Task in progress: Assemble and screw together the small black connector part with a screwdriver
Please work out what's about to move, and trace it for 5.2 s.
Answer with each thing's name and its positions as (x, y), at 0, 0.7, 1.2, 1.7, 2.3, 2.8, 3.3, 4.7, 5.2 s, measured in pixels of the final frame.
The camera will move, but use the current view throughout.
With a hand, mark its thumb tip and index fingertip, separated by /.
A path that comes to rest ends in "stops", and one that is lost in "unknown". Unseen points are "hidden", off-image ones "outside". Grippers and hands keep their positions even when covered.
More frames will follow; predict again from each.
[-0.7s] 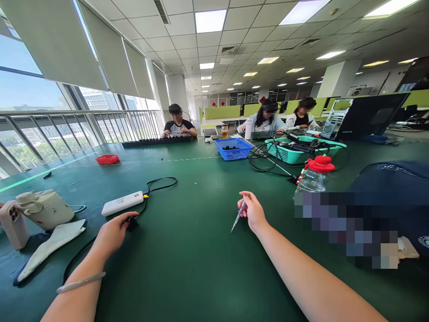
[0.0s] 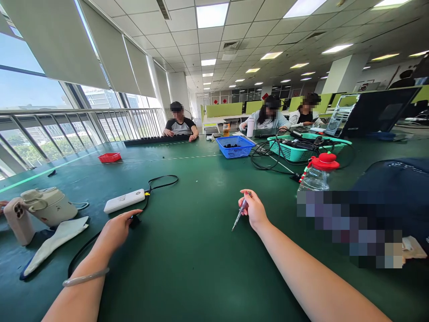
slim silver screwdriver: (239, 214) (240, 213) (240, 214) (239, 213) (239, 215) (239, 214) (240, 214) (240, 214) (239, 203)
black square connector housing: (135, 221) (135, 221) (134, 221) hidden hidden hidden (138, 220) (141, 218) (189, 213)
left hand: (129, 219)/(140, 210) (130, 220)/(143, 212) (132, 211)/(136, 207) (140, 211)/(134, 214) (140, 211)/(133, 217) (144, 213)/(139, 213) (128, 215)/(128, 211) (142, 221)/(144, 211) (188, 216)/(190, 203)
right hand: (243, 189)/(241, 193) (243, 189)/(241, 193) (243, 189)/(242, 193) (243, 189)/(242, 193) (243, 190)/(242, 193) (242, 190)/(241, 193) (243, 190)/(242, 193) (243, 190)/(242, 193) (234, 196)/(238, 188)

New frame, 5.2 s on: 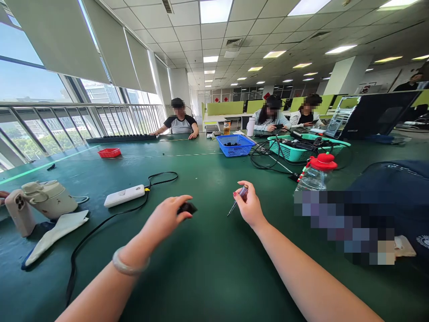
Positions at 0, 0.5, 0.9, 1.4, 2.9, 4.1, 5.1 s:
slim silver screwdriver: (237, 200) (235, 198) (234, 200) (222, 212) (220, 233) (222, 232) (222, 237)
black square connector housing: (188, 208) (215, 211) stops
left hand: (188, 212)/(190, 199) (216, 215)/(220, 202) (215, 217)/(217, 202) (214, 215)/(219, 209) stops
right hand: (233, 193)/(237, 185) (227, 198)/(227, 191) (228, 198)/(230, 190) (217, 213)/(214, 212) (208, 225)/(213, 229) (210, 225)/(218, 230) (209, 229)/(217, 233)

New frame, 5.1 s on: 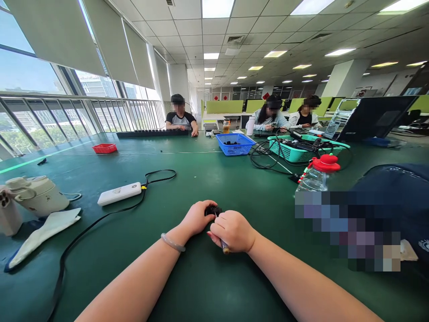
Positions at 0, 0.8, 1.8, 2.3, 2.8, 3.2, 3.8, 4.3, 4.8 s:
slim silver screwdriver: (223, 240) (218, 248) (232, 217) (213, 241) (227, 216) (237, 199) stops
right hand: (208, 231)/(217, 235) (203, 238)/(214, 240) (219, 213)/(225, 216) (203, 231)/(210, 234) unknown

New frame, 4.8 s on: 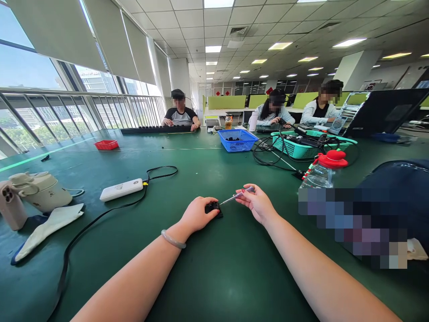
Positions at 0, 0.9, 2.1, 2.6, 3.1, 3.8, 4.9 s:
slim silver screwdriver: (238, 195) (238, 197) (238, 196) (244, 191) (226, 201) (228, 197) (235, 198)
left hand: (217, 211)/(219, 203) (217, 211)/(219, 203) (218, 214)/(218, 203) (218, 214)/(219, 204) (218, 219)/(221, 208) (216, 222)/(216, 202) (220, 225)/(221, 209)
right hand: (239, 190)/(245, 187) (240, 189)/(247, 189) (240, 190)/(248, 189) (247, 182)/(255, 185) (225, 204)/(219, 195) (229, 198)/(225, 186) (236, 196)/(234, 182)

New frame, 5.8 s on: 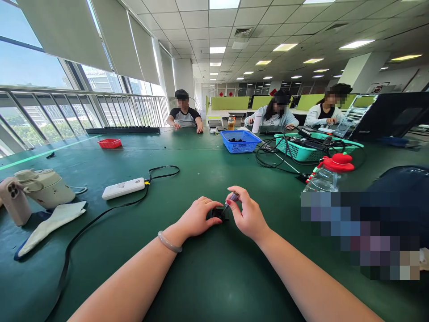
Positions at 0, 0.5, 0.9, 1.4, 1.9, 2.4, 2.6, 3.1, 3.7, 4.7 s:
slim silver screwdriver: (231, 200) (264, 191) (260, 195) (254, 197) (245, 201) (246, 201) (245, 201) (242, 203) stops
black square connector housing: (219, 214) (219, 216) (219, 216) (221, 219) (199, 219) (178, 220) (143, 207) (125, 212) stops
small round black connector insert: hidden (252, 216) (248, 217) (242, 220) (226, 220) hidden hidden hidden hidden hidden
small black connector cover: hidden (211, 205) (209, 211) hidden hidden hidden hidden (124, 191) (120, 199) hidden
left hand: (221, 221)/(223, 207) (207, 205)/(212, 196) (209, 212)/(211, 205) (233, 228)/(229, 211) (231, 226)/(231, 219) (180, 221)/(183, 217) (148, 207)/(147, 205) (129, 189)/(130, 185) (118, 198)/(129, 193) unknown
right hand: (231, 200)/(229, 190) (265, 183)/(264, 172) (260, 186)/(257, 177) (253, 187)/(250, 179) (247, 188)/(250, 182) (248, 189)/(250, 183) (246, 189)/(248, 183) (245, 190)/(246, 183) stops

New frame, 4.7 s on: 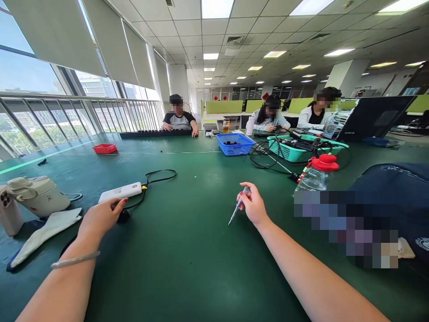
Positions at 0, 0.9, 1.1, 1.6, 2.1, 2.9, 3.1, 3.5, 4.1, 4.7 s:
slim silver screwdriver: (238, 206) (238, 204) (238, 204) (238, 204) (238, 206) (239, 204) (238, 203) (235, 198) stops
black square connector housing: (123, 216) (123, 216) (123, 216) (123, 216) (125, 215) (126, 216) (129, 212) (208, 213) (215, 214) (215, 213)
right hand: (239, 191)/(240, 186) (239, 192)/(240, 186) (239, 192)/(239, 186) (239, 192)/(240, 186) (239, 192)/(240, 186) (239, 191)/(240, 186) (238, 190)/(241, 184) (232, 196)/(234, 184) (230, 197)/(229, 183) (232, 198)/(234, 182)

